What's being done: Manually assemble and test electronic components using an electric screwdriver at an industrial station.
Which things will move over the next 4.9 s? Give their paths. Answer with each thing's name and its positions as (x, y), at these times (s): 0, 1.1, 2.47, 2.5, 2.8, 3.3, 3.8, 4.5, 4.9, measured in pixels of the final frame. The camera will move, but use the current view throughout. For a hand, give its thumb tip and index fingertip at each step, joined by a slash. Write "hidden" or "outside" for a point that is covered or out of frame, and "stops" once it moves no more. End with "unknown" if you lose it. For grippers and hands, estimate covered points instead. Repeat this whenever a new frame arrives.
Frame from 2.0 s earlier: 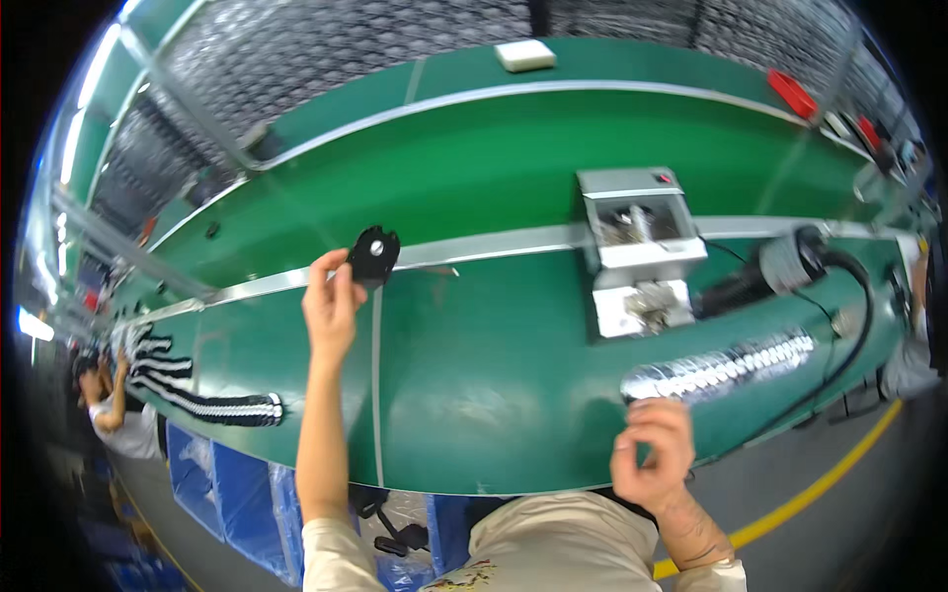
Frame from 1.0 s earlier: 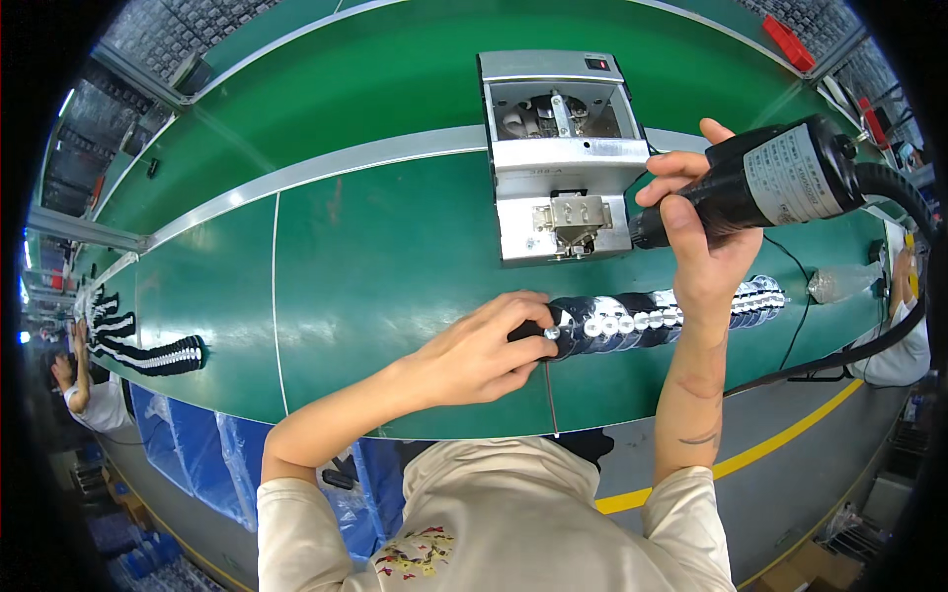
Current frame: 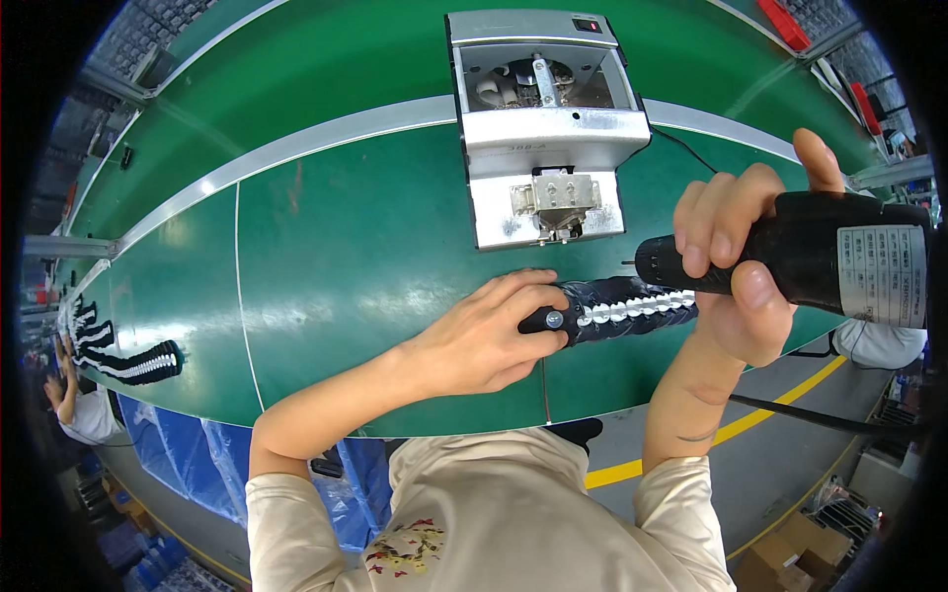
black electric screwdriver: (807, 255) hidden (727, 119) (722, 116) (743, 231) (689, 296) (667, 331) (730, 151) (737, 276)
black wired electronic module: (545, 317) (553, 317) (503, 321) stops

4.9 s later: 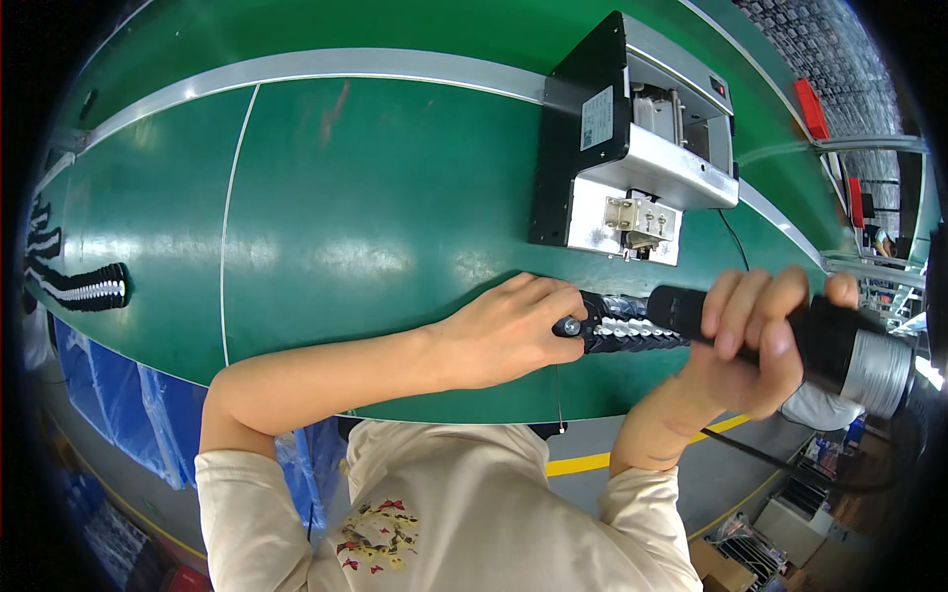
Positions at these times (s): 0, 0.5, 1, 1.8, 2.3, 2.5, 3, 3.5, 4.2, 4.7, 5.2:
black electric screwdriver: (797, 340) (742, 386) (715, 425) (816, 365) (807, 360) (806, 357) (805, 371) (809, 377) stops
black wired electronic module: (572, 324) (571, 324) (571, 327) (478, 135) (731, 68) stops
black wired electronic module: outside outside outside outside outside hidden hidden (449, 129) (533, 306) (544, 308) (548, 313)
left hand: (548, 357)/(571, 344) (549, 356)/(571, 344) (543, 363)/(569, 348) (439, 173)/(461, 116) (253, 10)/(234, 0) (258, 6)/(247, 10) (262, 83)/(270, 91) (326, 192)/(322, 161) (548, 354)/(568, 345) (557, 356)/(588, 347) (563, 355)/(583, 349)
right hand: (783, 328)/(845, 260) (693, 382)/(765, 331) (643, 409)/(711, 384) (792, 364)/(850, 291) (769, 355)/(821, 303) (766, 347)/(815, 299) (767, 371)/(821, 303) (766, 377)/(821, 303) (768, 377)/(832, 300) stops

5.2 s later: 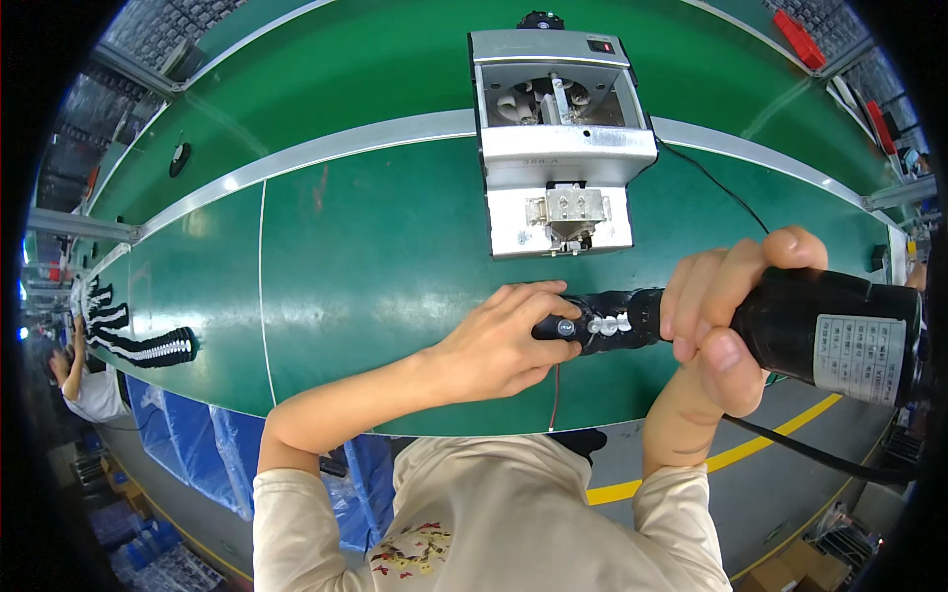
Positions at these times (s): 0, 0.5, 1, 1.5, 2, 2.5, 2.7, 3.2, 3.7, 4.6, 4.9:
black electric screwdriver: (785, 327) (764, 184) (704, 133) (701, 300) (680, 324) (717, 308) (755, 214) (703, 173) (693, 324) (662, 379) (794, 309)
black wired electronic module: (558, 326) (552, 326) (535, 328) (536, 326) (533, 325) (533, 324) (530, 325) (524, 323) (524, 324) (514, 318) (492, 341)
left hand: (553, 361)/(570, 353) (561, 359)/(568, 351) (544, 363)/(561, 355) (549, 365)/(567, 354) (546, 365)/(564, 355) (555, 364)/(558, 350) (551, 363)/(556, 348) (546, 364)/(554, 351) (547, 363)/(560, 352) (536, 364)/(558, 352) (531, 369)/(556, 347)
right hand: (704, 343)/(783, 208) (688, 162)/(727, 51) (615, 136)/(648, 62) (636, 295)/(711, 213) (594, 317)/(660, 265) (663, 319)/(755, 179) (736, 187)/(784, 55) (646, 161)/(677, 58) (631, 323)/(721, 233) (575, 374)/(642, 314) (784, 327)/(856, 173)

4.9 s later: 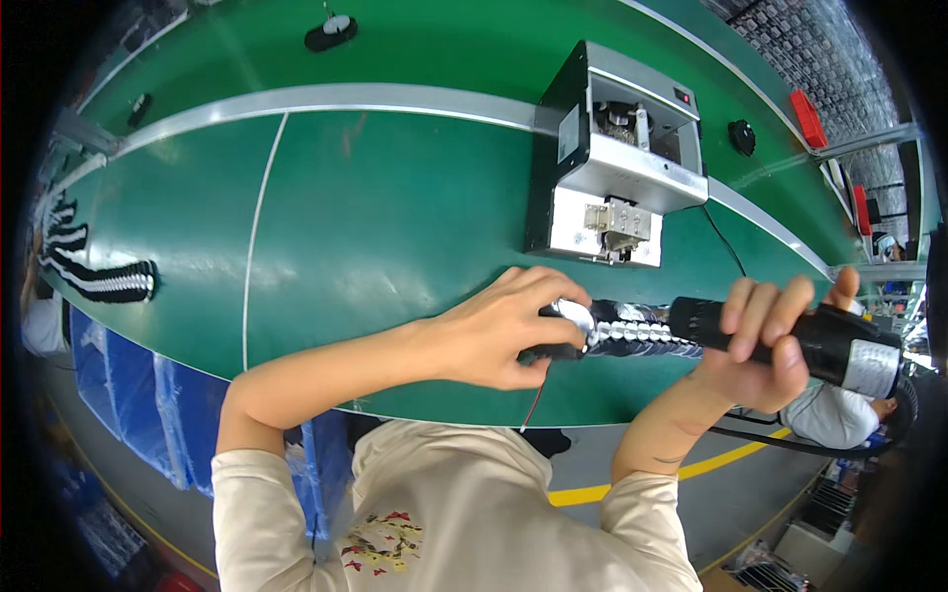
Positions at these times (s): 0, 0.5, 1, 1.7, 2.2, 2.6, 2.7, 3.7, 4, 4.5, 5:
black electric screwdriver: (797, 337) (800, 333) (800, 337) (797, 336) (795, 342) (798, 342) (801, 341) (777, 244) (737, 326) (708, 334) (794, 276)
black wired electronic module: (557, 330) (630, 53) stops
black wired electronic module: (330, 33) (330, 33) (361, 26) (421, 271) (579, 325) (585, 328) (585, 327) (552, 327) stops
left hand: (539, 364)/(570, 346) (383, 66)/(373, 35) (341, 29)/(340, 36) (395, 304)/(402, 286) (558, 361)/(580, 350) (556, 362)/(579, 354) (562, 361)/(577, 354) (540, 359)/(554, 353) stops
right hand: (793, 348)/(853, 255) (774, 325)/(823, 245) (768, 330)/(809, 252) (759, 332)/(809, 239) (756, 346)/(809, 246) (755, 349)/(808, 248) (757, 344)/(814, 244) (723, 226)/(771, 165) (687, 324)/(749, 252) (632, 325)/(698, 287) (785, 256)/(839, 187)

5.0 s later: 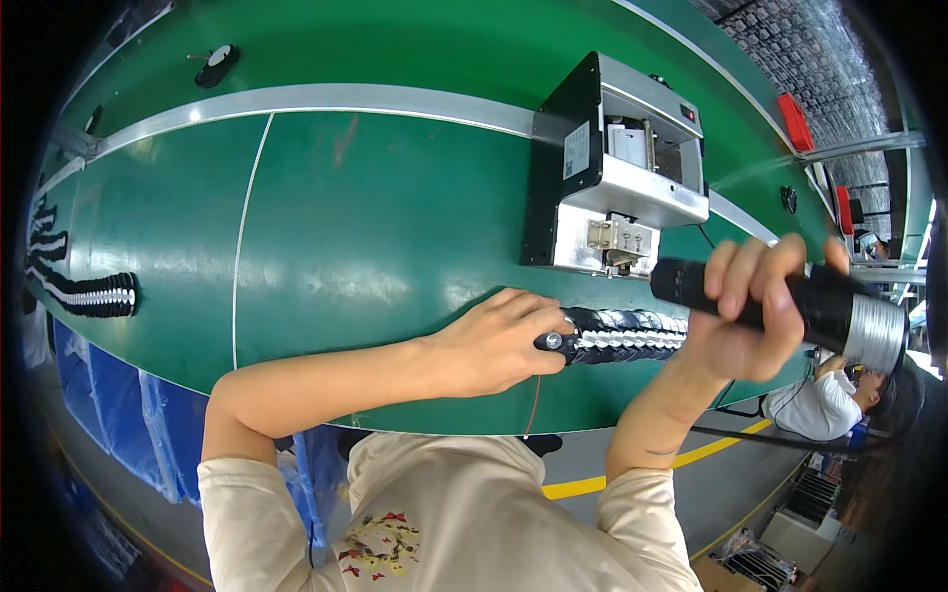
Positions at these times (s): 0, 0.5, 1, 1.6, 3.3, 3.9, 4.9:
black electric screwdriver: (792, 308) (766, 312) (713, 372) (693, 413) (792, 366) (788, 358) (797, 290)
black wired electronic module: (555, 340) (554, 341) (554, 340) (556, 339) (584, 64) stops
black wired electronic module: (216, 65) (216, 65) (216, 65) (216, 65) (445, 264) (589, 344) (577, 339)
left hand: (536, 372)/(554, 364) (537, 372)/(554, 366) (540, 373)/(555, 365) (531, 381)/(550, 368) (387, 281)/(390, 264) (541, 374)/(568, 364) (550, 365)/(563, 359)
right hand: (787, 290)/(841, 227) (740, 302)/(800, 235) (659, 368)/(725, 321) (616, 400)/(677, 368) (777, 405)/(808, 301) (761, 385)/(809, 295) (809, 280)/(824, 203)

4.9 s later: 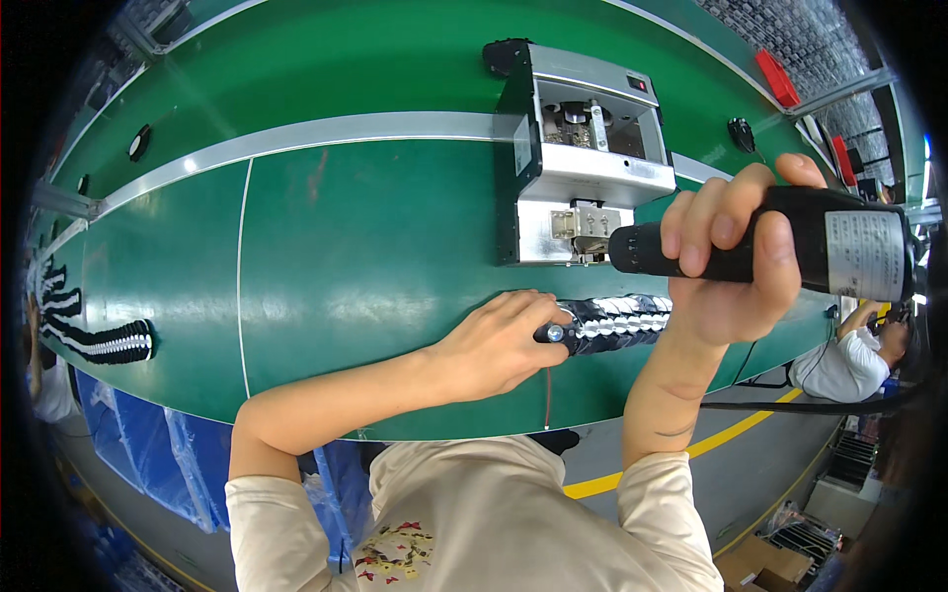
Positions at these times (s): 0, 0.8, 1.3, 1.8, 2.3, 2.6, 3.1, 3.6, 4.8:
black electric screwdriver: (770, 244) (726, 313) (696, 323) (704, 319) (729, 206) (727, 298) (682, 365) (675, 383) (784, 330)
black wired electronic module: (552, 332) (543, 331) (545, 329) (547, 330) (546, 330) (550, 331) (552, 332) (554, 327) (372, 35)
black wired electronic module: (139, 142) (139, 142) (139, 142) (139, 142) (139, 142) (139, 142) (139, 142) (139, 142) (240, 110)
left hand: (544, 361)/(557, 354) (533, 367)/(551, 355) (534, 370)/(549, 358) (533, 365)/(549, 354) (534, 367)/(550, 355) (535, 367)/(553, 355) (538, 368)/(555, 356) (535, 371)/(546, 358) (254, 132)/(220, 93)
right hand: (779, 229)/(786, 140) (708, 314)/(737, 245) (642, 324)/(687, 281) (667, 330)/(706, 260) (715, 178)/(735, 126) (716, 296)/(756, 217) (647, 374)/(700, 324) (615, 392)/(671, 340) (754, 340)/(792, 257)

